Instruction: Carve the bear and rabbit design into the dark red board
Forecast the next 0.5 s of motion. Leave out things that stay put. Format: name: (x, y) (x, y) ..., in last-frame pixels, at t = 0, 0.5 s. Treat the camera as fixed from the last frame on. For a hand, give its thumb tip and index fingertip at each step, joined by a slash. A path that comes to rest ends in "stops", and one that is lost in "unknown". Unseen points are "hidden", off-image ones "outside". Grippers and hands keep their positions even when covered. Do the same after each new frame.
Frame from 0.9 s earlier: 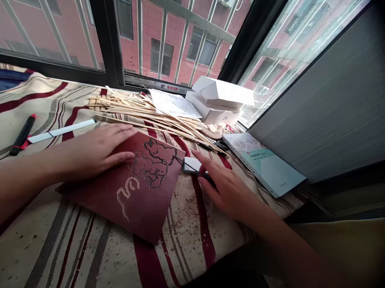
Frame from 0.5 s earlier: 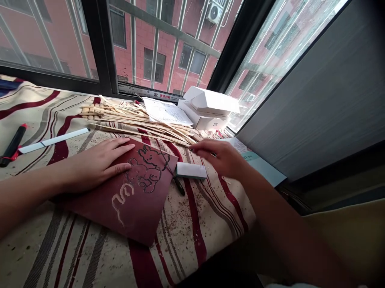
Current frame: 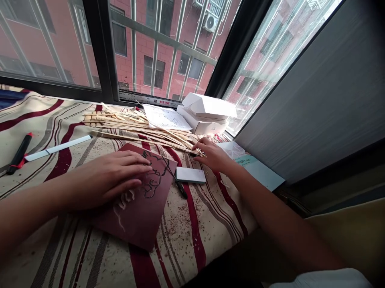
carving gouge with thin metal shaft: (194, 153) (208, 150)
left hand: (138, 178)/(152, 172) (131, 167)/(138, 164)
right hand: (192, 158)/(192, 149) (209, 148)/(210, 150)

